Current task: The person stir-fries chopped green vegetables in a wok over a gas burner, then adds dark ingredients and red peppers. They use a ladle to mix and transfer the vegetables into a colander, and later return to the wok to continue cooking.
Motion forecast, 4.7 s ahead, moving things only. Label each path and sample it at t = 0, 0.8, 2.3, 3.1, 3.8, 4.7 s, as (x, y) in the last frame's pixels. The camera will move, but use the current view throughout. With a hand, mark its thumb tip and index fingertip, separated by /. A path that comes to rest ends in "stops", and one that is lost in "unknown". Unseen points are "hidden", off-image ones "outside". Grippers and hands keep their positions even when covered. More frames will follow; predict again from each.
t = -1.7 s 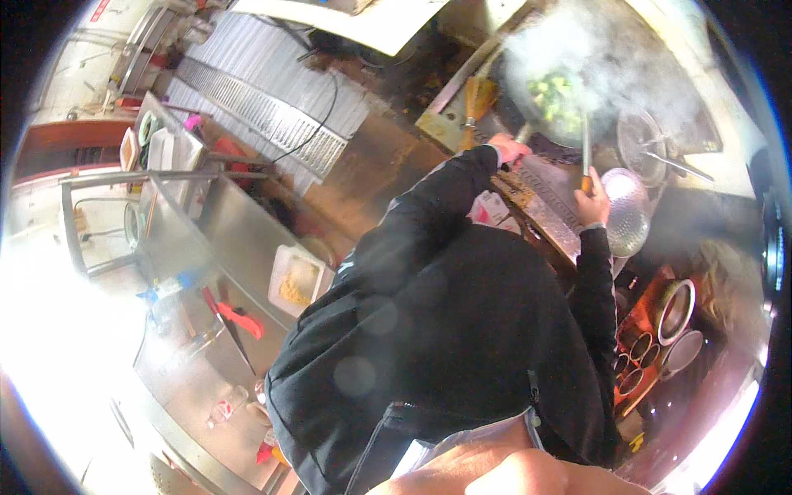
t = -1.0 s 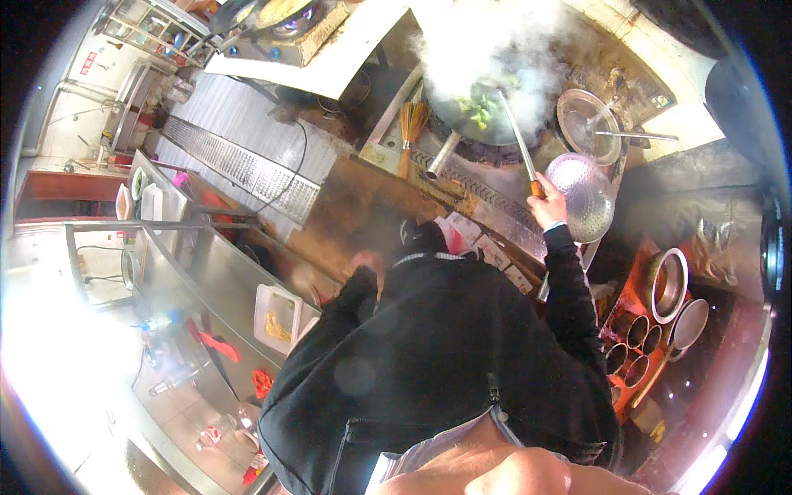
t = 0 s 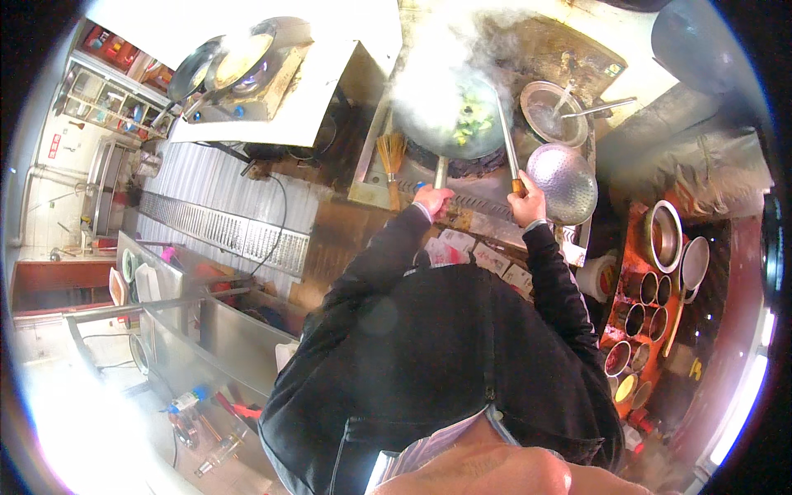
long metal ladle with wooden grip: (507, 134) (491, 140) (494, 155) (504, 162) (474, 156) (487, 153)
chopped green vegetables: (469, 119) (459, 129) (456, 135) (461, 137) (472, 125) (458, 127)
right hand: (512, 196)/(518, 176) (507, 209)/(511, 187) (508, 217)/(512, 192) (522, 220)/(525, 198) (510, 224)/(508, 200) (524, 216)/(522, 194)

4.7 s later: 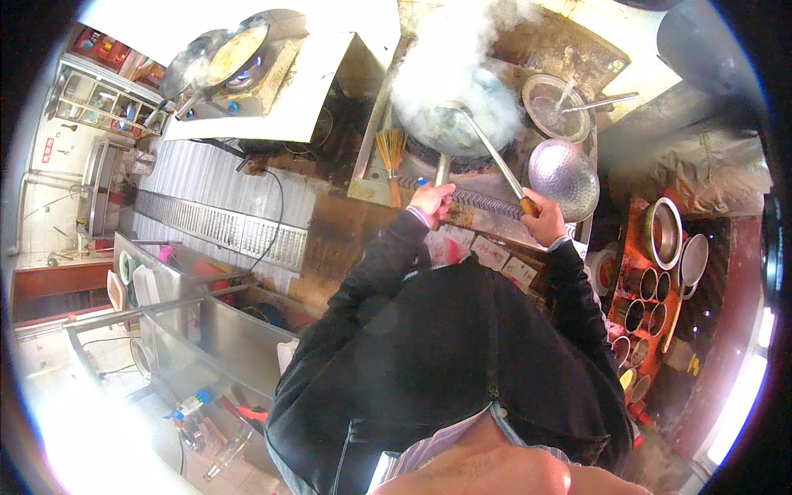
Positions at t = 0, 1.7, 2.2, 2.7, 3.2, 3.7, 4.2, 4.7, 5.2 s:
black wok with metal handle: (454, 106) (490, 123) (545, 136) (583, 133) (476, 107) (454, 105) (450, 102) (454, 105) (476, 103)
long metal ladle with wooden grip: (490, 150) (573, 218) (590, 212) (593, 207) (579, 159) (560, 143) (529, 151) (481, 133) (490, 142)
chopped green vegetables: (458, 121) (478, 126) (534, 148) (563, 187) stops
left hand: (453, 187)/(447, 190) (456, 206)/(453, 200) (502, 221)/(496, 207) (510, 213)/(507, 192) (459, 193)/(452, 186) (452, 184)/(447, 184) (457, 184)/(453, 184) (448, 179)/(447, 185) (438, 198)/(431, 184)
right hand: (527, 214)/(525, 192) (556, 278)/(553, 269) (588, 255)/(586, 260) (584, 265)/(585, 265) (576, 195)/(573, 201) (571, 172)/(562, 168) (567, 209)/(555, 206) (480, 170)/(474, 171) (528, 236)/(527, 218)

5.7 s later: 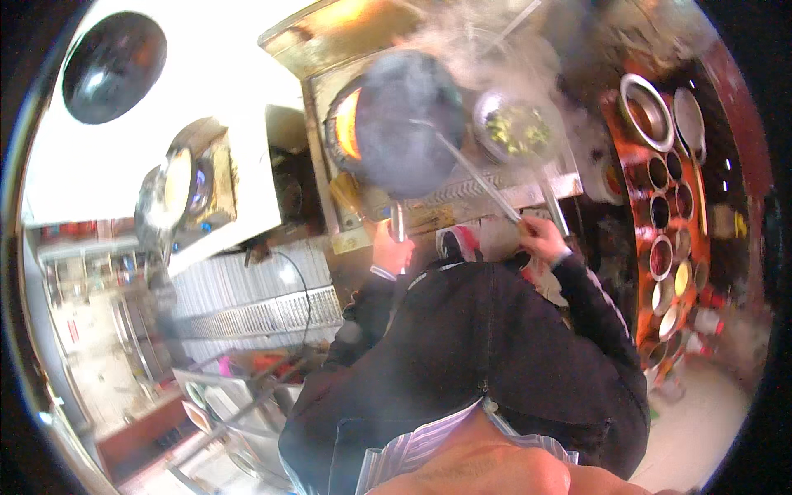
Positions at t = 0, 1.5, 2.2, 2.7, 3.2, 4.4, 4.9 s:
black wok with metal handle: (408, 124) (380, 113) stops
long metal ladle with wooden grip: (469, 168) (403, 153) (403, 153) (403, 153) (455, 76) (465, 143) (494, 127)
bamboo wok brush: (349, 199) (349, 199) (349, 199) (349, 199) (349, 199) (350, 199) (360, 126)
left hand: (406, 238)/(399, 223) (373, 234)/(369, 229) (377, 286)/(374, 282) (381, 268)/(380, 265) (391, 216)/(394, 215) (381, 225)/(361, 223) (353, 170)/(344, 154)
right hand: (522, 237)/(519, 223) (501, 393)/(487, 391) (507, 381)/(508, 387) (463, 190)/(453, 199) (495, 134)/(494, 125) (523, 197)/(518, 196) (535, 218)/(537, 199)

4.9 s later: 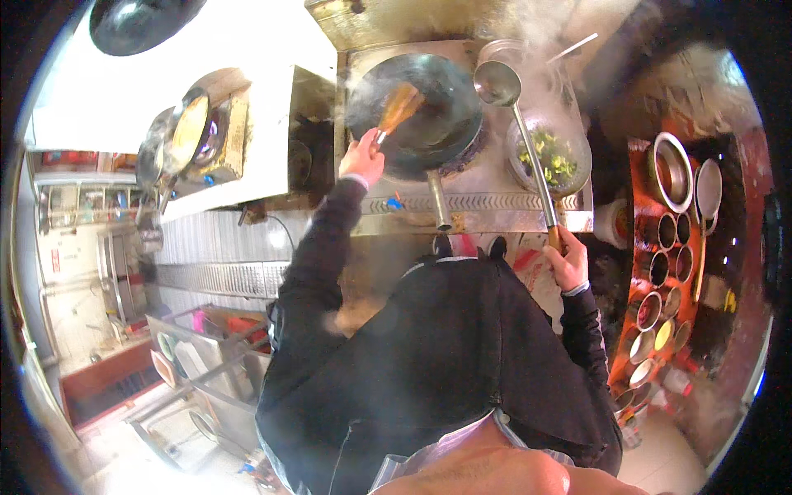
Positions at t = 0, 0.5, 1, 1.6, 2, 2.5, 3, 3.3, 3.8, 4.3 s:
long metal ladle with wooden grip: (530, 151) (551, 177) (523, 138) (481, 128) (478, 125) (498, 132) (495, 135) (498, 138) (536, 141) (591, 172)
bamboo wok brush: (395, 114) (397, 107) (442, 86) (430, 110) (365, 77) (442, 140) (456, 128) (415, 148) (385, 131) (367, 199)
left hand: (376, 157)/(370, 138) (382, 122)/(382, 115) (442, 113)/(439, 119) (418, 136)/(417, 133) (359, 73)/(361, 67) (420, 156)/(425, 152) (427, 146)/(427, 144) (410, 161)/(403, 157) (381, 165)/(374, 164) (430, 186)/(432, 189)
right hand: (548, 250)/(553, 231) (547, 272)/(551, 252) (500, 222)/(504, 212) (455, 222)/(460, 211) (456, 223)/(464, 211) (460, 220)/(464, 208) (461, 220)/(464, 209) (462, 219)/(464, 207) (515, 215)/(517, 212) (575, 239)/(574, 238)

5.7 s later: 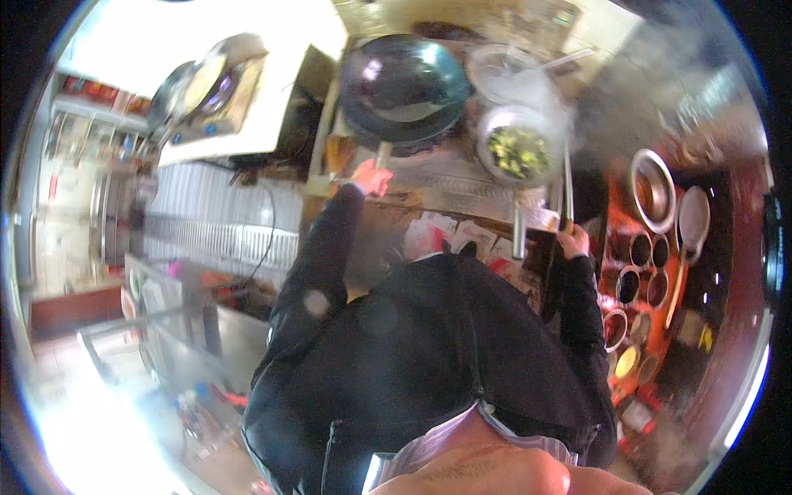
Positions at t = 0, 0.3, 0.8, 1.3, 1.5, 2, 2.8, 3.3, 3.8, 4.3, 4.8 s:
black wok with metal handle: (403, 89) (391, 100) (405, 93) stops
long metal ladle with wooden grip: (568, 179) (558, 200) hidden hidden hidden hidden (536, 196) stops
perforated metal colander with handle: (520, 146) (520, 146) (519, 147) (548, 142) (533, 152) (544, 150) (324, 216) (327, 344) (329, 325) (399, 173) (513, 170)
chopped green vegetables: (519, 151) (519, 151) (516, 155) (558, 132) (533, 154) (538, 152) (332, 222) (334, 344) (339, 322) (408, 180) (511, 175)
chopped red peppers: hidden (302, 431) (302, 431) (302, 431) (302, 431) (302, 431) (302, 431) (302, 417) (318, 341) (404, 177) (515, 174)
left hand: (390, 175)/(386, 172) (393, 158)/(386, 161) (316, 296)/(315, 292) (359, 267)/(356, 261) (370, 254)/(367, 248) (386, 298)/(382, 293) (361, 440)/(351, 445) (321, 394)/(294, 408) (286, 412)/(279, 406) (406, 396)/(406, 398) (378, 322)/(381, 327)
right hand: (559, 230)/(562, 229) (550, 227)/(553, 226) (536, 232)/(536, 236) (537, 238)/(539, 235) (535, 240)/(536, 239) (549, 234)/(548, 235) (464, 252)/(454, 247) (421, 315)/(411, 312) (435, 307)/(424, 304) (507, 271)/(495, 255) (527, 264)/(527, 259)

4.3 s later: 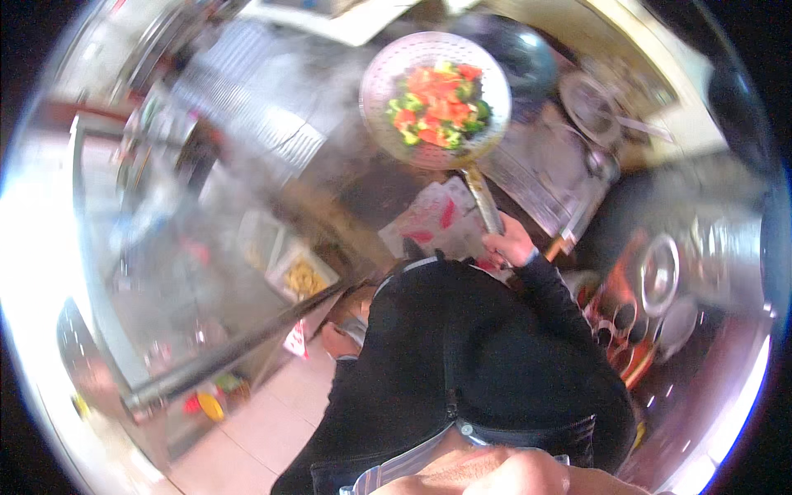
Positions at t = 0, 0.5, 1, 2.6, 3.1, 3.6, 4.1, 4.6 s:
long metal ladle with wooden grip: (582, 204) (582, 204) (582, 204) (489, 174) (456, 171) (459, 159) (597, 131) (604, 137)
perforated metal colander with handle: (434, 100) (537, 161) (525, 175) stops
chopped green vegetables: (439, 111) (534, 166) (524, 176) stops
chopped red peppers: (437, 101) (538, 163) (525, 172) stops
left hand: (332, 325)/(331, 327) (345, 237)/(345, 243) (379, 219)/(380, 227) (360, 189)/(358, 198) (346, 181)/(345, 188) (344, 183)/(344, 190) (342, 186)/(344, 194) (344, 202)/(349, 211)
right hand: (487, 243)/(483, 224) (508, 257)/(510, 253) (487, 259)/(486, 258) (446, 251)/(450, 255) (419, 237)/(425, 241) (440, 260)/(444, 260) (561, 166)/(564, 167) (575, 186)/(578, 186)

